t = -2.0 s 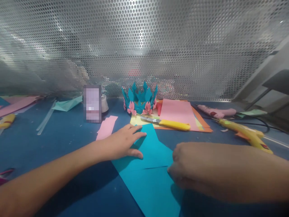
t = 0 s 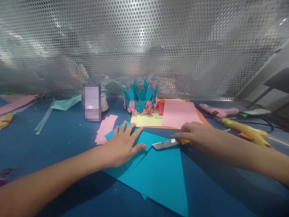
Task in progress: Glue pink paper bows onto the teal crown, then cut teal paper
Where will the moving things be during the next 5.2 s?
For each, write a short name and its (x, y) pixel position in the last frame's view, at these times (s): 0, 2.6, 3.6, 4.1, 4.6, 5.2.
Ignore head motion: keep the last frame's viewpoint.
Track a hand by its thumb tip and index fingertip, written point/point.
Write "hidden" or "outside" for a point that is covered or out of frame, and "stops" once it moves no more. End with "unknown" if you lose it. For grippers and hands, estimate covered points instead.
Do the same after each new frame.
yellow utility knife: (177, 142) (176, 151) (167, 143) (176, 155) (173, 154) (164, 143)
left hand: (146, 145)/(142, 128) (146, 149)/(143, 130) (148, 149)/(144, 130) (146, 151)/(142, 131) stops
right hand: (192, 139)/(175, 143) (192, 153)/(169, 151) (181, 145)/(158, 139) (185, 160)/(167, 154) (193, 157)/(164, 151) (180, 148)/(157, 140)

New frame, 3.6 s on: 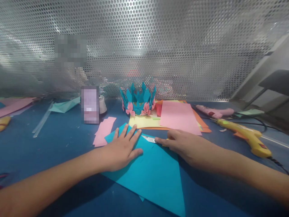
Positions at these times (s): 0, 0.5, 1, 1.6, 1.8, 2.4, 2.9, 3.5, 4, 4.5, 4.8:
yellow utility knife: (163, 143) (172, 155) (169, 154) (161, 144) (160, 143) (165, 146) (145, 134) (145, 131) (155, 129) (166, 132) (166, 132)
teal paper sheet: (151, 168) (152, 166) (151, 167) (152, 169) (153, 169) (152, 167) (152, 167) (152, 167) (152, 168) (149, 166) (156, 128)
left hand: (145, 150)/(142, 132) (143, 152)/(139, 133) (142, 152)/(139, 133) (143, 153)/(142, 133) (143, 153)/(140, 133) (143, 152)/(138, 132) (143, 152)/(138, 132) (143, 152)/(138, 132) (145, 153)/(138, 125) (134, 130)/(136, 115) (133, 131)/(134, 112)
right hand: (177, 145)/(155, 141) (180, 160)/(163, 155) (188, 157)/(160, 152) (176, 148)/(154, 141) (170, 146)/(152, 139) (185, 147)/(156, 144) (164, 142)/(146, 135) (162, 141)/(147, 132) (160, 140)/(153, 132) (160, 146)/(150, 133) (172, 117)/(164, 111)

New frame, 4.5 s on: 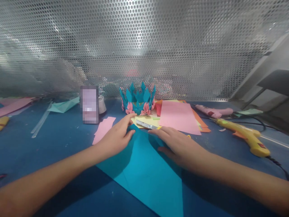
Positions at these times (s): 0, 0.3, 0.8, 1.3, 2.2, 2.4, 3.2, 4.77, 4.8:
teal paper sheet: (148, 166) (156, 128) (156, 110) (162, 102) (175, 110) (177, 117) stops
teal paper sheet: hidden (142, 165) (135, 171) (137, 169) (138, 174) (138, 173) (142, 168) (142, 164) (142, 163)
stack of teal paper sheets: (142, 199) (142, 199) (142, 199) (142, 199) (142, 199) (165, 182) (113, 178) (136, 174) (136, 174)
left hand: (133, 130)/(136, 115) (132, 131)/(133, 112) (135, 122)/(130, 112) (130, 122)/(130, 113) (148, 164)/(149, 138) (147, 159)/(146, 140) (142, 141)/(145, 140) (143, 147)/(138, 144) (143, 147)/(137, 144)
right hand: (160, 146)/(150, 133) (171, 117)/(164, 111) (177, 108)/(178, 102) (181, 107)/(184, 101) (189, 112)/(181, 109) (166, 133)/(160, 129) (161, 132)/(155, 126) (157, 160)/(153, 146) (157, 157)/(154, 146)

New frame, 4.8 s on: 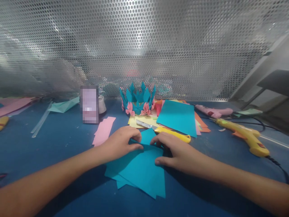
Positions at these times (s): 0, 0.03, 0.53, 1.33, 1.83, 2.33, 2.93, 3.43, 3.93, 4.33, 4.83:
teal paper sheet: (142, 164) (142, 163) (142, 152) (142, 151) (139, 144) (139, 147) (140, 148) (142, 142) (142, 141) (141, 140) (140, 140)
left hand: (143, 148)/(138, 144) (143, 147)/(137, 144) (142, 134)/(135, 132) (139, 137)/(141, 128) (137, 123)/(134, 121) (136, 136)/(135, 127) (134, 157)/(130, 151) (134, 157)/(135, 155) (133, 157)/(136, 153) (133, 157)/(135, 153) (131, 160)/(135, 151)
right hand: (156, 160)/(152, 146) (156, 157)/(153, 146) (158, 138)/(157, 135) (162, 138)/(151, 137) (163, 138)/(151, 135) (158, 142)/(147, 136) (150, 155)/(142, 150) (146, 157)/(141, 155) (145, 161)/(138, 155) (145, 167)/(136, 157) (146, 166)/(135, 157)

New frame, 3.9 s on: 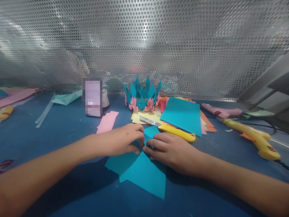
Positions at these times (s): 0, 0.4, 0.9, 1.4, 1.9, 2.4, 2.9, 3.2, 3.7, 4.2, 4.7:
teal paper sheet: (148, 136) (147, 135) (146, 135) (146, 135) (146, 135) (146, 134) (146, 134) (146, 134) (147, 134) (150, 146) (155, 146)
left hand: (138, 152)/(141, 149) (138, 152)/(141, 148) (137, 155)/(140, 147) (136, 154)/(140, 148) (137, 155)/(140, 147) (137, 154)/(140, 147) (137, 154)/(140, 147) (137, 155)/(139, 147) (140, 154)/(139, 148) (141, 155)/(152, 143) (142, 155)/(153, 143)
right hand: (152, 157)/(143, 150) (152, 164)/(142, 152) (153, 162)/(141, 152) (153, 162)/(141, 153) stops

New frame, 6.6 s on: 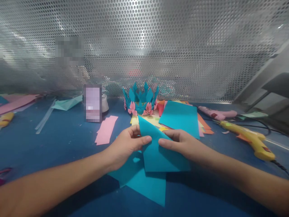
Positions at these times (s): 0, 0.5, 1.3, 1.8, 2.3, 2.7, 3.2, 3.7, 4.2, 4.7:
teal paper sheet: (159, 153) (160, 169) (160, 174) (160, 178) (161, 183) (160, 182) (160, 181) (159, 182) (158, 180) (156, 180)
left hand: (154, 137)/(152, 132) (151, 135)/(143, 138) (151, 137)/(143, 138) (151, 139)/(143, 140) (151, 139)/(143, 141) (150, 138)/(144, 142) (148, 137)/(143, 139) (144, 131)/(139, 136) (148, 140)/(144, 141) (146, 139)/(141, 142)
right hand: (157, 141)/(156, 146) (150, 151)/(164, 154) (145, 149)/(160, 151) (145, 154)/(157, 154) (146, 154)/(158, 155) (146, 153)/(160, 155) (145, 154)/(156, 156) (143, 157)/(160, 155) (144, 152)/(155, 156) (142, 154)/(155, 157)

